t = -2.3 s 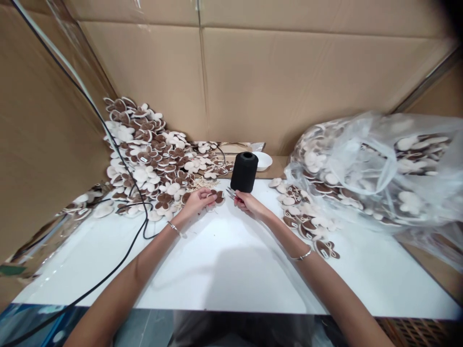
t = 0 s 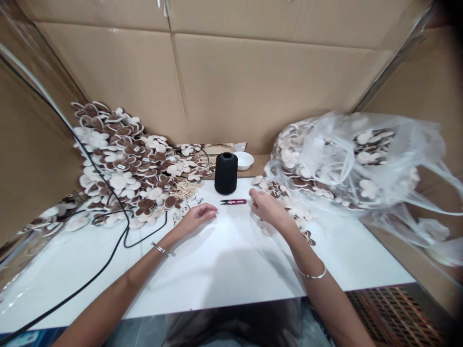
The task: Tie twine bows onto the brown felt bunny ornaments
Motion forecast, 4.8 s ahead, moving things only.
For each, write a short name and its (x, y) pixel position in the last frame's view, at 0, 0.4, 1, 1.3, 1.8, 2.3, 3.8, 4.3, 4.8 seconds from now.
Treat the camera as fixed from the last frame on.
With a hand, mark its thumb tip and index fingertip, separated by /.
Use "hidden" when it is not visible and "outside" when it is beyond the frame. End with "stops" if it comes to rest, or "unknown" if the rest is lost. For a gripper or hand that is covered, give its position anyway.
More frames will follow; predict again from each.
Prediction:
left hand: (216, 213)/(218, 211) (217, 208)/(219, 215) (212, 203)/(218, 217) (212, 203)/(217, 213) (219, 212)/(210, 216) (211, 208)/(210, 215) (216, 204)/(212, 214) (210, 204)/(209, 211) (210, 201)/(209, 210)
right hand: (257, 203)/(250, 195) (216, 223)/(207, 211) (217, 214)/(219, 215) (219, 211)/(222, 213) (218, 215)/(218, 216) (216, 217)/(215, 218) (218, 205)/(217, 213) (214, 202)/(215, 216) (216, 199)/(216, 212)

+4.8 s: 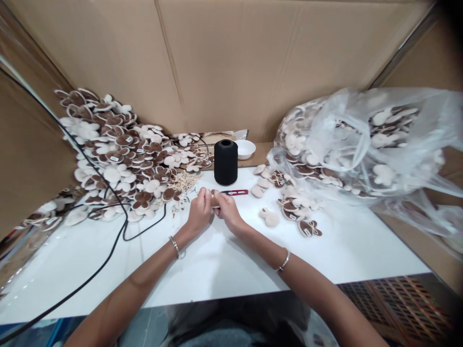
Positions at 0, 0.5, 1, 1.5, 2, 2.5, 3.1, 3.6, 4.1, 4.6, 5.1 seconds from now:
left hand: (209, 192)/(208, 202) (206, 191)/(210, 208) (208, 192)/(210, 203) (206, 190)/(206, 203) (207, 186)/(209, 200) (205, 179)/(205, 196) (209, 184)/(208, 200) (210, 193)/(211, 201) (206, 189)/(207, 201) (204, 188)/(205, 201) (202, 183)/(201, 199)

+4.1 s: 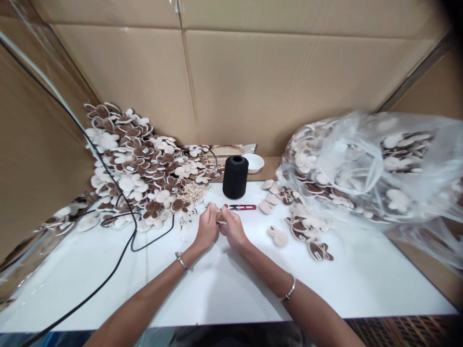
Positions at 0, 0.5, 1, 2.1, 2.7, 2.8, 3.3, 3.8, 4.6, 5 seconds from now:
brown felt bunny ornament: (221, 217) (220, 218) (223, 216) (232, 212) (223, 210) (221, 211) (216, 207) (217, 207) (219, 208) (220, 211)
left hand: (217, 204)/(217, 216) (214, 203)/(214, 216) (213, 198)/(211, 214) (206, 203)/(205, 200) (220, 210)/(221, 213) (220, 210)/(220, 214) (216, 205)/(213, 211) (215, 204)/(214, 206) (220, 207)/(218, 211) (219, 207)/(219, 211)
right hand: (224, 206)/(222, 217) (223, 205)/(222, 217) (224, 204)/(222, 214) (233, 202)/(230, 203) (222, 215)/(221, 205) (222, 214)/(223, 208) (227, 208)/(225, 208) (224, 211)/(227, 206) (224, 215)/(224, 210) (228, 212)/(224, 212)

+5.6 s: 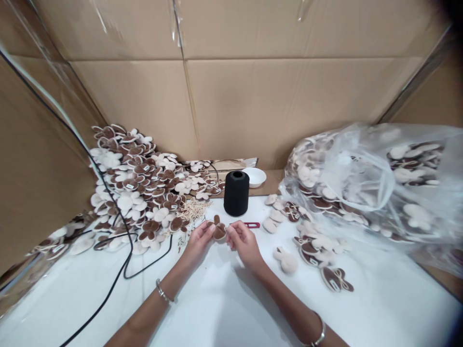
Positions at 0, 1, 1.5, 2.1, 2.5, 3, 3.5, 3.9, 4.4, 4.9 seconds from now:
brown felt bunny ornament: (219, 230) (220, 229) (219, 230) (221, 231) (224, 234) (225, 233) (225, 233) (225, 236) (242, 222) (234, 225)
left hand: (217, 227)/(218, 226) (221, 233)/(219, 239) (220, 231)/(220, 243) (224, 237)/(222, 247) (224, 234)/(221, 246) (222, 231)/(220, 246) (223, 232)/(221, 244) (218, 228)/(217, 242) (210, 221)/(207, 231) (195, 230)/(191, 233)
right hand: (230, 226)/(230, 233) (224, 239)/(222, 242) (224, 239)/(222, 241) (226, 233)/(227, 244) (228, 229)/(228, 242) (228, 231)/(229, 243) (229, 231)/(228, 242) (232, 228)/(230, 240) (248, 215)/(250, 227) (240, 219)/(240, 229)

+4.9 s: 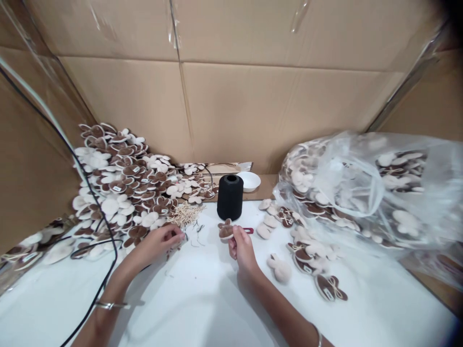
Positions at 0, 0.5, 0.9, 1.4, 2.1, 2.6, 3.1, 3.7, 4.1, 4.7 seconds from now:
red thread snips: (245, 230) (245, 230) (235, 231) (233, 226) (217, 250) (213, 246) (214, 246) (213, 246) (212, 247) (230, 234)
brown felt bunny ornament: (226, 230) (211, 238) (209, 234) (209, 234) (209, 233) (207, 233) (208, 234) stops
left hand: (185, 236)/(182, 239) (212, 240)/(209, 248) (211, 237)/(206, 244) (212, 236)/(205, 242) (213, 238)/(204, 241) (212, 237)/(206, 241) (213, 239)/(210, 243) stops
right hand: (233, 224)/(233, 235) (220, 235)/(218, 250) (246, 238)/(239, 229) (236, 236)/(233, 237) (218, 236)/(219, 252) (217, 238)/(218, 252) (216, 240)/(221, 252) (216, 241)/(223, 252) (215, 240)/(223, 252) (232, 235)/(235, 234)

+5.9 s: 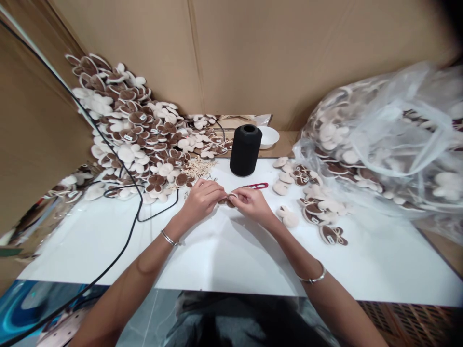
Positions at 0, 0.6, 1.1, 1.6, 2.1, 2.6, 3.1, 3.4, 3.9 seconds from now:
brown felt bunny ornament: (228, 199) (230, 196) (228, 195) (227, 194) (232, 188) (234, 192) stops
right hand: (231, 197)/(230, 201) (233, 194)/(233, 198) (229, 196)/(229, 198) (234, 194)/(230, 194) (237, 187)/(235, 181) (234, 194)/(232, 191) (231, 195)/(231, 195) stops

